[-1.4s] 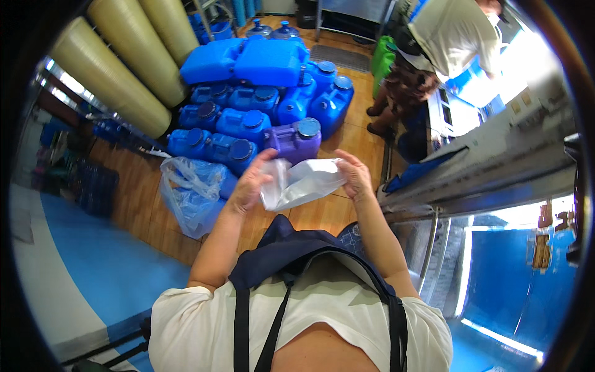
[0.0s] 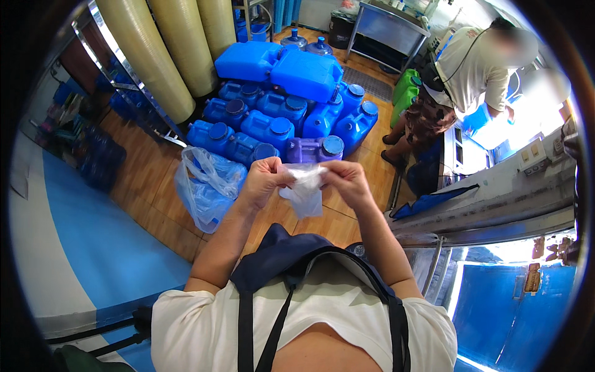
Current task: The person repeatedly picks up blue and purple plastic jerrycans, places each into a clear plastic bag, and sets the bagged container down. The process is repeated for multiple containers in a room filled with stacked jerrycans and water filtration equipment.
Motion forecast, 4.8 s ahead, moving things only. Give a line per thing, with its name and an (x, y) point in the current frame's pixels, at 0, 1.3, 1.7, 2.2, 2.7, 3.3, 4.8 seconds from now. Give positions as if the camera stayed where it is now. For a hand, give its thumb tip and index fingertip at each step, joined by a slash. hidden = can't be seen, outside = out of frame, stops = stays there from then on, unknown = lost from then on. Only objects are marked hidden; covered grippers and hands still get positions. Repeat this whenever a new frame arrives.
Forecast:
clear plastic bag: (304, 186) (191, 162) (165, 168) (165, 150) (140, 143) (121, 152) (97, 137)
left hand: (293, 176)/(280, 175) (149, 156)/(160, 149) (151, 156)/(157, 152) (125, 164)/(141, 155) (127, 162)/(124, 155) (122, 172)/(118, 169) (87, 154)/(89, 149)
right hand: (320, 175)/(316, 168) (237, 170)/(219, 150) (203, 176)/(193, 149) (179, 128)/(171, 124) (125, 150)/(131, 155) (119, 155)/(122, 156) (110, 110)/(112, 110)

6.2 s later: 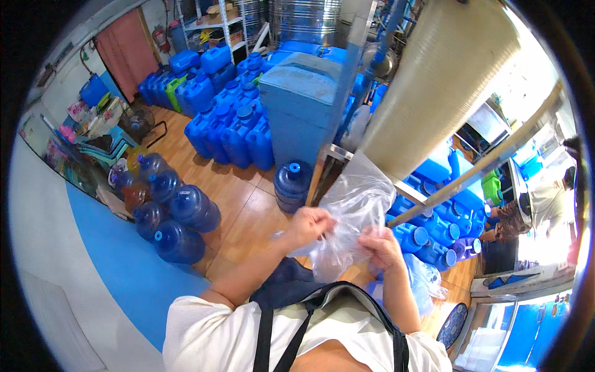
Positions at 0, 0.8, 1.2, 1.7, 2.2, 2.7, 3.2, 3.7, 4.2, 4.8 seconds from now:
clear plastic bag: (351, 212) (461, 270) (466, 307) (471, 301) (487, 291) (494, 287) (486, 289) (461, 316) (473, 287) (480, 283)
left hand: (332, 222)/(332, 228) (465, 273)/(468, 276) (467, 274)/(480, 259) (465, 278)/(466, 266) (477, 296)/(471, 295) (474, 246)/(475, 249) (475, 279)/(483, 259) (461, 287)/(464, 281) (461, 288)/(461, 283) (471, 280)/(470, 277)
right hand: (361, 240)/(363, 239) (447, 299)/(474, 280) (478, 317)/(480, 314) (491, 314)/(494, 312) (501, 297)/(500, 292) (510, 315)/(514, 306) (495, 311)/(498, 300) (473, 330)/(473, 326) (470, 323)/(469, 318) (495, 286)/(492, 288)

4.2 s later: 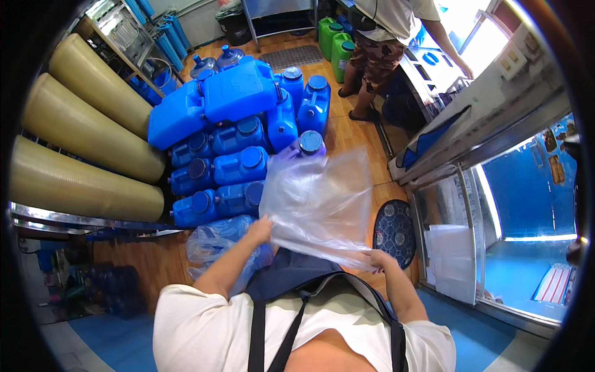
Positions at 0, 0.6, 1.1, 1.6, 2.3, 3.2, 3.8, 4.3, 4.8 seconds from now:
clear plastic bag: (318, 206) (313, 199) (304, 216) (311, 222) (299, 195) (199, 212) (194, 162) (211, 76) (278, 100)
purple jerrycan: (302, 158) (302, 158) (302, 158) (323, 159) (357, 111) (313, 149) (315, 135) (319, 96) (359, 108)
left hand: (267, 232)/(271, 223) (279, 212)/(275, 209) (317, 243)/(313, 233) (312, 246)/(303, 243) (281, 204)/(269, 174) (242, 138)/(251, 117) (225, 119)/(216, 103) (267, 152)/(265, 154) (318, 119)/(317, 122)
right hand: (368, 250)/(365, 240) (386, 169)/(385, 175) (308, 144)/(298, 167) (358, 146)/(343, 156) (443, 105)/(432, 115) (384, 117)/(377, 136) (371, 98)/(367, 125) (404, 62)/(386, 92) (400, 103)/(394, 126)

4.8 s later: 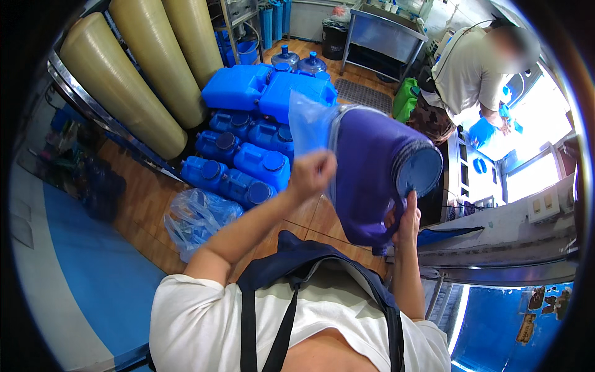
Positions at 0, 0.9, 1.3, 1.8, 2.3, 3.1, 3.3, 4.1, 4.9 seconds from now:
clear plastic bag: (312, 128) (304, 118) (258, 170) (296, 220) (259, 230) (237, 249) (237, 243) (255, 243) (255, 243)
purple jerrycan: (379, 175) (349, 199) (320, 212) (294, 218) (274, 234) (248, 252) (254, 244) stops
left hand: (335, 164)/(333, 166) (336, 153)/(341, 163) (272, 192)/(269, 191) (230, 247)/(232, 247) (212, 268)/(217, 269) (222, 286)/(226, 285) (223, 282)/(225, 281) (323, 239)/(317, 233) (403, 276)/(405, 268)
right hand: (415, 191)/(398, 208) (396, 200)/(388, 201) (375, 194)/(372, 197) (335, 169)/(337, 171) (291, 166)/(294, 167) (254, 200)/(250, 199) (257, 188)/(254, 186) (411, 303)/(421, 303) (428, 317)/(428, 318)

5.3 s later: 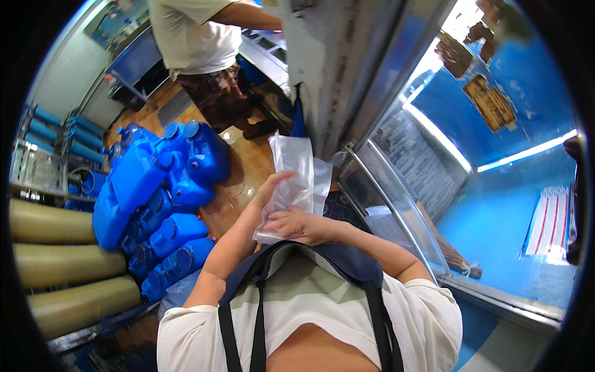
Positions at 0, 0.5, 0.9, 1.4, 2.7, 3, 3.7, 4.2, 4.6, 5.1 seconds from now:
clear plastic bag: (293, 184) (239, 199) (241, 212) (215, 203) (197, 234) (209, 235) (224, 218) (223, 216) (212, 236) (223, 224)
left hand: (290, 173)/(301, 171) (245, 212)/(246, 191) (212, 223)/(202, 226) (199, 203)/(204, 199) (166, 247)/(161, 234) (180, 246)/(180, 238) (205, 248)/(199, 245) (203, 264)/(205, 259) (163, 254)/(170, 250) (198, 274)/(206, 270)
right hand: (287, 243)/(285, 239) (240, 165)/(257, 141) (240, 155)/(235, 157) (219, 182)/(212, 174) (232, 195)/(227, 189) (224, 213)/(221, 202) (233, 178)/(234, 179) (251, 145)/(248, 151) (256, 208)/(249, 200) (241, 151)/(237, 154)

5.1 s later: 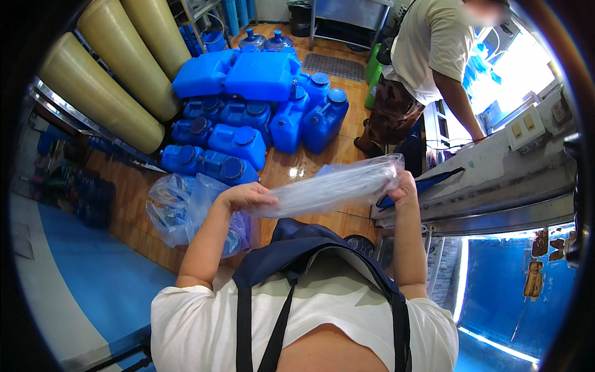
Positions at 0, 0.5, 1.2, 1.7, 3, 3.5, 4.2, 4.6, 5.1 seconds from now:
clear plastic bag: (333, 188) (311, 195) (305, 180) (287, 177) (264, 180) (274, 162) (272, 159) (273, 155) (270, 154)
blue jerrycan: (261, 75) (261, 75) (261, 75) (261, 75) (261, 75) (261, 75) (264, 79) (270, 77) (276, 59)
left hand: (274, 199)/(277, 202) (262, 179)/(273, 178) (241, 163)/(252, 157) (245, 191)/(242, 155) (247, 222)/(251, 211) (270, 187)/(274, 176) (276, 181)/(276, 172) (274, 180)/(273, 170) (261, 181)/(258, 167)
right hand: (391, 160)/(386, 159) (374, 174)/(372, 176) (369, 168)/(360, 162) (329, 170)/(327, 152) (331, 188)/(327, 191) (317, 114)/(306, 96) (299, 109)/(295, 94) (281, 110)/(294, 104) (332, 57)/(331, 68)

